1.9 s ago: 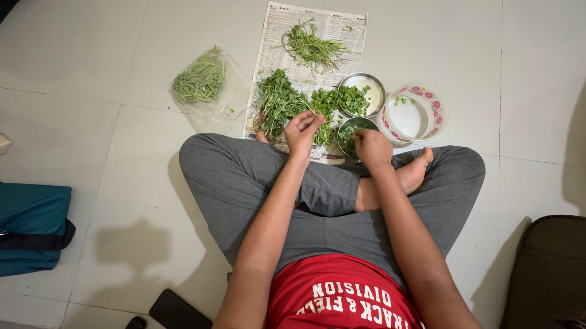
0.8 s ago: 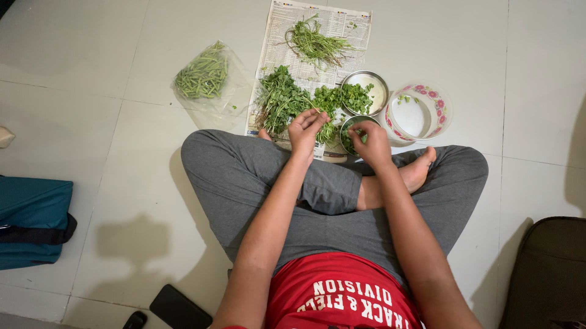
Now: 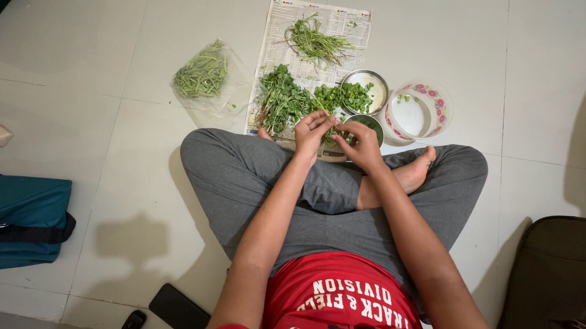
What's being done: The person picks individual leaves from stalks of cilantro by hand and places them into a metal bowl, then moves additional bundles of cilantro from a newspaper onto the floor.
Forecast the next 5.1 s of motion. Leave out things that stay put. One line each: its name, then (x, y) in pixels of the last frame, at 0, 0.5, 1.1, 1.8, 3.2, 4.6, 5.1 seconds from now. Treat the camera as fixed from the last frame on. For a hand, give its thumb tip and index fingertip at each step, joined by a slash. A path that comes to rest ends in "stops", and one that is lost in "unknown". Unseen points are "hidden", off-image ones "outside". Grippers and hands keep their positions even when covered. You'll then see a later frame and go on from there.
right hand: (335, 137)/(339, 127) (340, 135)/(341, 130) (350, 131)/(354, 130) (340, 131)/(342, 127) (337, 139)/(340, 129) (337, 138)/(341, 124) (344, 133)/(344, 130)

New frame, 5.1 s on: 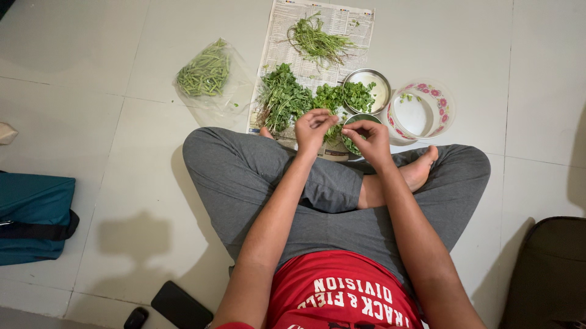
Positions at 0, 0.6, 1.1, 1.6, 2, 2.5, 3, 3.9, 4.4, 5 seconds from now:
cilantro stalk: (336, 122) (333, 120) (349, 123) (348, 102) hidden hidden hidden hidden hidden hidden
left hand: (335, 117)/(329, 111) (334, 116)/(336, 115) (347, 127)/(345, 129) (335, 144)/(327, 136) (333, 143)/(327, 135) (280, 108)/(282, 105) (281, 107)/(281, 106) (285, 103)/(282, 104) (290, 101)/(286, 101) (290, 102)/(287, 102)
right hand: (345, 131)/(345, 128) (355, 125)/(355, 110) (355, 126)/(357, 121) (353, 104)/(351, 104) (351, 71)/(351, 59) (357, 139)/(357, 133) (356, 141)/(355, 137) (354, 145)/(355, 140) (355, 155)/(354, 149) (341, 166)/(338, 159)

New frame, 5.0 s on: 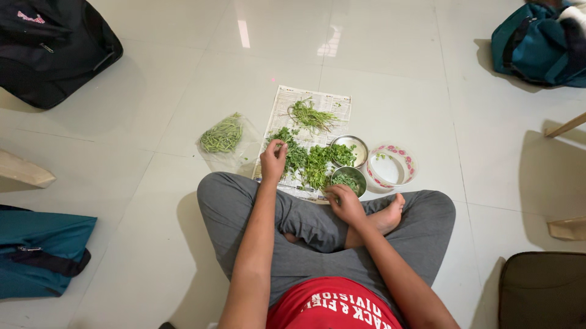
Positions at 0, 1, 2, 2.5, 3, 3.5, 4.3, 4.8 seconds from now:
cilantro stalk: (282, 148) (281, 147) (286, 148) (293, 149) (305, 161) (313, 166) (310, 183) (313, 181)
left hand: (286, 145)/(283, 145) (280, 140)/(281, 140) (287, 145)/(284, 141) (294, 154)/(290, 142) (303, 164)/(302, 146) (316, 170)/(314, 157) (313, 188)/(313, 178) (315, 185)/(314, 174)
right hand: (329, 197)/(326, 191) (282, 183)/(283, 166) (290, 152)/(291, 150) (298, 151)/(298, 148) (316, 160)/(316, 158) (319, 165)/(316, 159) (337, 172)/(338, 170) (350, 176)/(349, 172)

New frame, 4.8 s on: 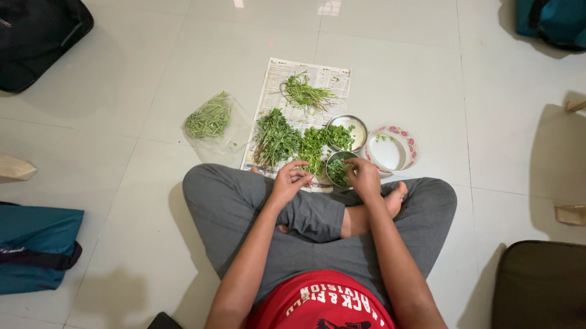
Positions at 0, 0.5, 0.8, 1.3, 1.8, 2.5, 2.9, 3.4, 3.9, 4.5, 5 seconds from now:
cilantro stalk: (307, 172) (316, 163) (327, 137) (325, 127) (322, 131) (316, 132) (315, 129) (328, 123) (343, 123) (336, 132) (335, 133)
left hand: (309, 177)/(308, 164) (317, 166)/(309, 145) (318, 135)/(313, 120) (318, 131)/(320, 124) (322, 136)/(321, 130) (322, 137)/(319, 128) (317, 131)/(315, 124) (323, 133)/(324, 127) (337, 139)/(340, 137) (335, 138)/(335, 130) (335, 138)/(336, 137)
right hand: (346, 166)/(346, 161) (340, 154)/(339, 147) (333, 143)/(329, 142) (335, 122)/(331, 120) (328, 129)/(327, 124) (337, 128)/(339, 127) (344, 158)/(342, 157) (342, 126)/(342, 124) (344, 126)/(345, 124) (338, 130)/(340, 129) (338, 129)/(339, 129)

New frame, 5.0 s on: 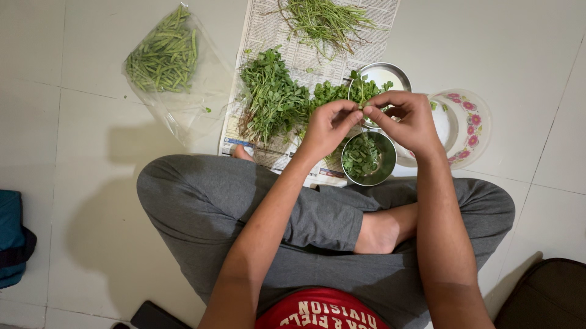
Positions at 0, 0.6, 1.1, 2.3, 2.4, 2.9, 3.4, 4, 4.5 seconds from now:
cilantro stalk: (361, 109) (352, 110) (355, 111) (358, 116) (360, 118) (368, 120) (372, 118) (370, 114) (354, 105)
left hand: (360, 115)/(360, 110) (354, 109)/(358, 109) (356, 108)/(358, 107) (361, 117)/(364, 114) (363, 119)/(365, 116) (369, 129)/(369, 125) (373, 129)/(369, 125) (368, 119)/(369, 120) (353, 102)/(358, 105)
right hand: (368, 109)/(370, 105) (384, 102)/(384, 100) (369, 160)/(372, 152) (373, 151)/(369, 145) (372, 151)/(374, 143) (383, 104)/(386, 86) (377, 108)/(376, 98) (381, 103)/(379, 93) (384, 117)/(375, 108)

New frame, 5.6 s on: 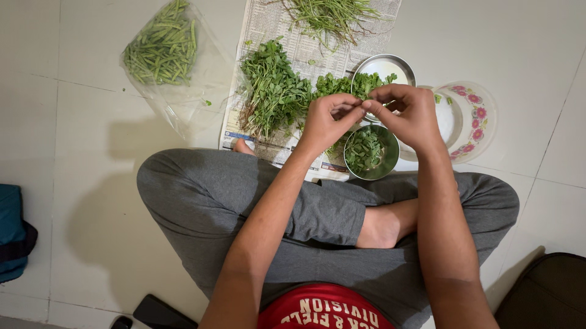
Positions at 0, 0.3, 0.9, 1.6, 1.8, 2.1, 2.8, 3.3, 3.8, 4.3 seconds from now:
cilantro stalk: (362, 105) (364, 106) (355, 104) (359, 106) (361, 106) (361, 105) (364, 122) (371, 130) stops
left hand: (362, 110)/(362, 104) (363, 108)/(363, 103) (357, 101)/(361, 97) (360, 106)/(363, 105) (361, 106)/(364, 106) (360, 104)/(362, 102) (360, 119)/(363, 120) (366, 129)/(367, 128) stops
right hand: (367, 103)/(372, 96) (371, 101)/(376, 99) (373, 151)/(367, 143) (376, 99)/(378, 82) (378, 94)/(378, 79) (384, 90)/(385, 79) (374, 154)/(383, 136) (385, 142)/(389, 129) (388, 129)/(389, 125) (394, 122)/(393, 121)

